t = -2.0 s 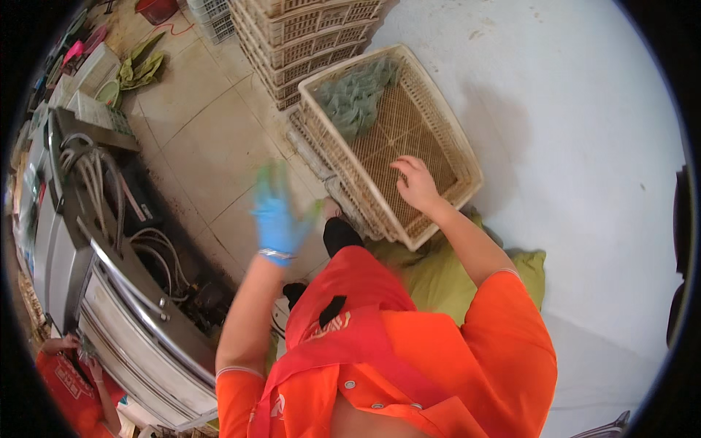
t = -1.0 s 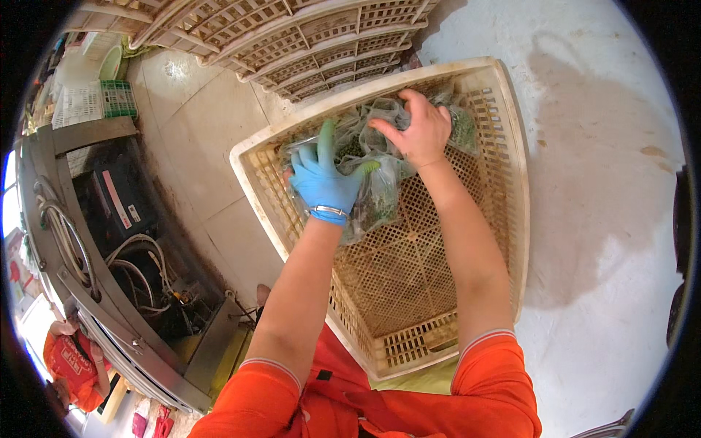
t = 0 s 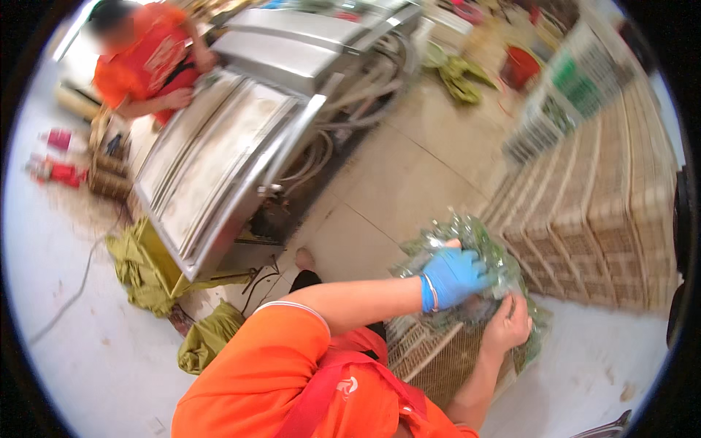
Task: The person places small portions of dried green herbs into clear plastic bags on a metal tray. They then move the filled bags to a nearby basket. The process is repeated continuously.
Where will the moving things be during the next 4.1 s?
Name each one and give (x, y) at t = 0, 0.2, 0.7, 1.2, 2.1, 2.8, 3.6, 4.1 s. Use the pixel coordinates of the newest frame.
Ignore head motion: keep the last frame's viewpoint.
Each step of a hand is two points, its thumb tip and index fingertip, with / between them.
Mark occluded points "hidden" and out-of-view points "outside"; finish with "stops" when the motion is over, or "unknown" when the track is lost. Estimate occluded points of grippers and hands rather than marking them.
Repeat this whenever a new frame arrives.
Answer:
bunch of clear herb bags: (471, 274) (307, 158) (202, 147) (201, 147) (193, 147) (187, 145) (194, 146) (194, 146)
small clear bag of herbs: hidden hidden (224, 96) (232, 106) (226, 60) (337, 13) (271, 17) (271, 17)
small clear bag of herbs: hidden hidden hidden hidden hidden hidden (185, 185) (173, 222)
left hand: (472, 290)/(487, 279) (316, 171)/(322, 148) (193, 141)/(189, 129) (191, 152)/(171, 134) (230, 122)/(223, 104) (218, 119)/(212, 106) (191, 232)/(201, 231) (191, 233)/(200, 233)
right hand: (506, 296)/(508, 295) (355, 154)/(357, 150) (198, 118)/(203, 114) (216, 90)/(226, 93) (241, 27)/(238, 41) outside (217, 200)/(206, 193) (190, 223)/(192, 214)

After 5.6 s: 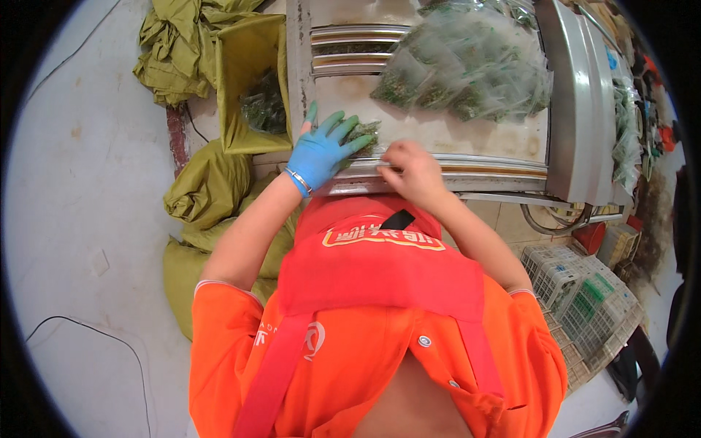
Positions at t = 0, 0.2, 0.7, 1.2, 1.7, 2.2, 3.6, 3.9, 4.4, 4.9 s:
small clear bag of herbs: (394, 88) (394, 90) (418, 139) (405, 127) (404, 135) (416, 143) (393, 132) stops
small clear bag of herbs: hidden hidden (463, 100) (463, 100) (463, 100) (464, 102) (443, 130) (446, 140) (435, 137) (425, 135)
small clear bag of herbs: hidden hidden hidden hidden hidden hidden (483, 103) (483, 103) (487, 131) (481, 139)
left hand: (348, 158)/(368, 133) (375, 146)/(377, 114) (404, 140)/(407, 142) (384, 149)/(384, 123) (386, 146)/(413, 129) (430, 158)/(440, 120) (428, 147)/(459, 133) (431, 161)/(460, 140) (472, 120)/(471, 135) (471, 153)/(468, 136)
right hand: (385, 164)/(390, 155) (412, 87)/(421, 86) (439, 160)/(441, 154) (423, 146)/(424, 134) (422, 177)/(424, 164) (471, 106)/(480, 111) (458, 178)/(461, 164) (472, 167)/(479, 159) (501, 152)/(511, 137) (494, 160)/(499, 153)

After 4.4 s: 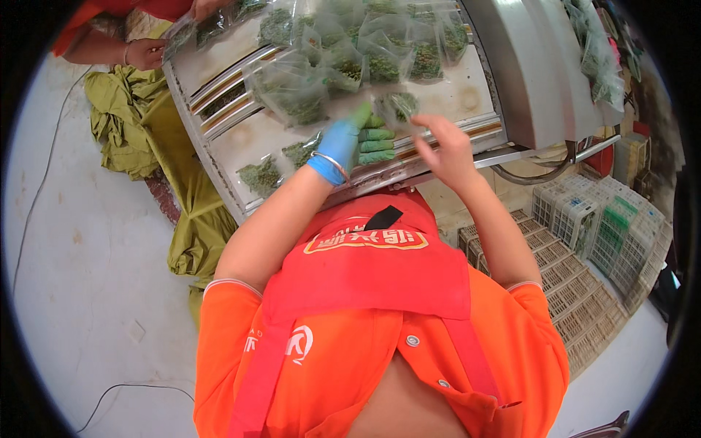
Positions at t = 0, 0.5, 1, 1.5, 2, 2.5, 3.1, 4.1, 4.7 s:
small clear bag of herbs: (425, 60) (425, 60) (425, 60) (425, 60) (434, 92) (445, 105) (444, 102) hidden hidden
small clear bag of herbs: (453, 38) (453, 38) (453, 38) (453, 38) (453, 38) (453, 38) (453, 38) (457, 66) (465, 82)
left hand: (371, 108)/(382, 122) (392, 140)/(380, 124) (390, 130)/(413, 113) (401, 152)/(421, 129) (415, 82)/(419, 100) (434, 127)/(419, 103) (433, 121)/(451, 97) (447, 70)/(452, 84) (456, 100)/(444, 91)
right hand: (418, 130)/(421, 108) (425, 135)/(428, 125) (425, 160)/(424, 141) (432, 112)/(441, 101) (451, 105)/(457, 85) (460, 118)/(465, 111) (458, 150)/(459, 134) (468, 83)/(479, 63) (480, 108)/(483, 99)

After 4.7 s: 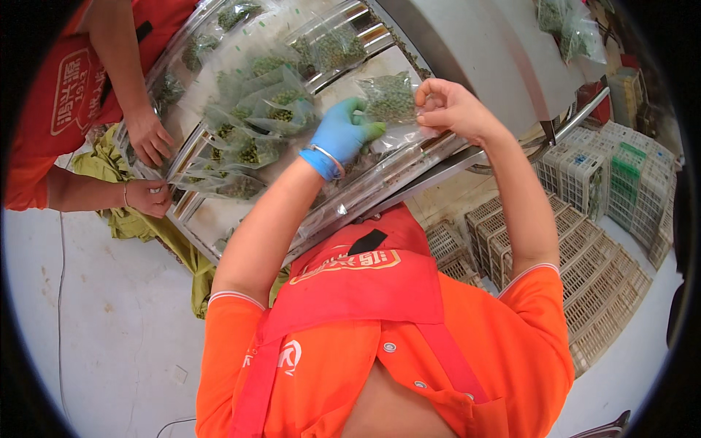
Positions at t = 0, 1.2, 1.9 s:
small clear bag of herbs: (389, 100) (410, 114) (371, 144)
left hand: (386, 122)/(375, 112) (412, 156)/(414, 108) (196, 178)/(183, 165)
right hand: (418, 119)/(421, 107) (444, 158)/(427, 148) (270, 178)/(273, 165)

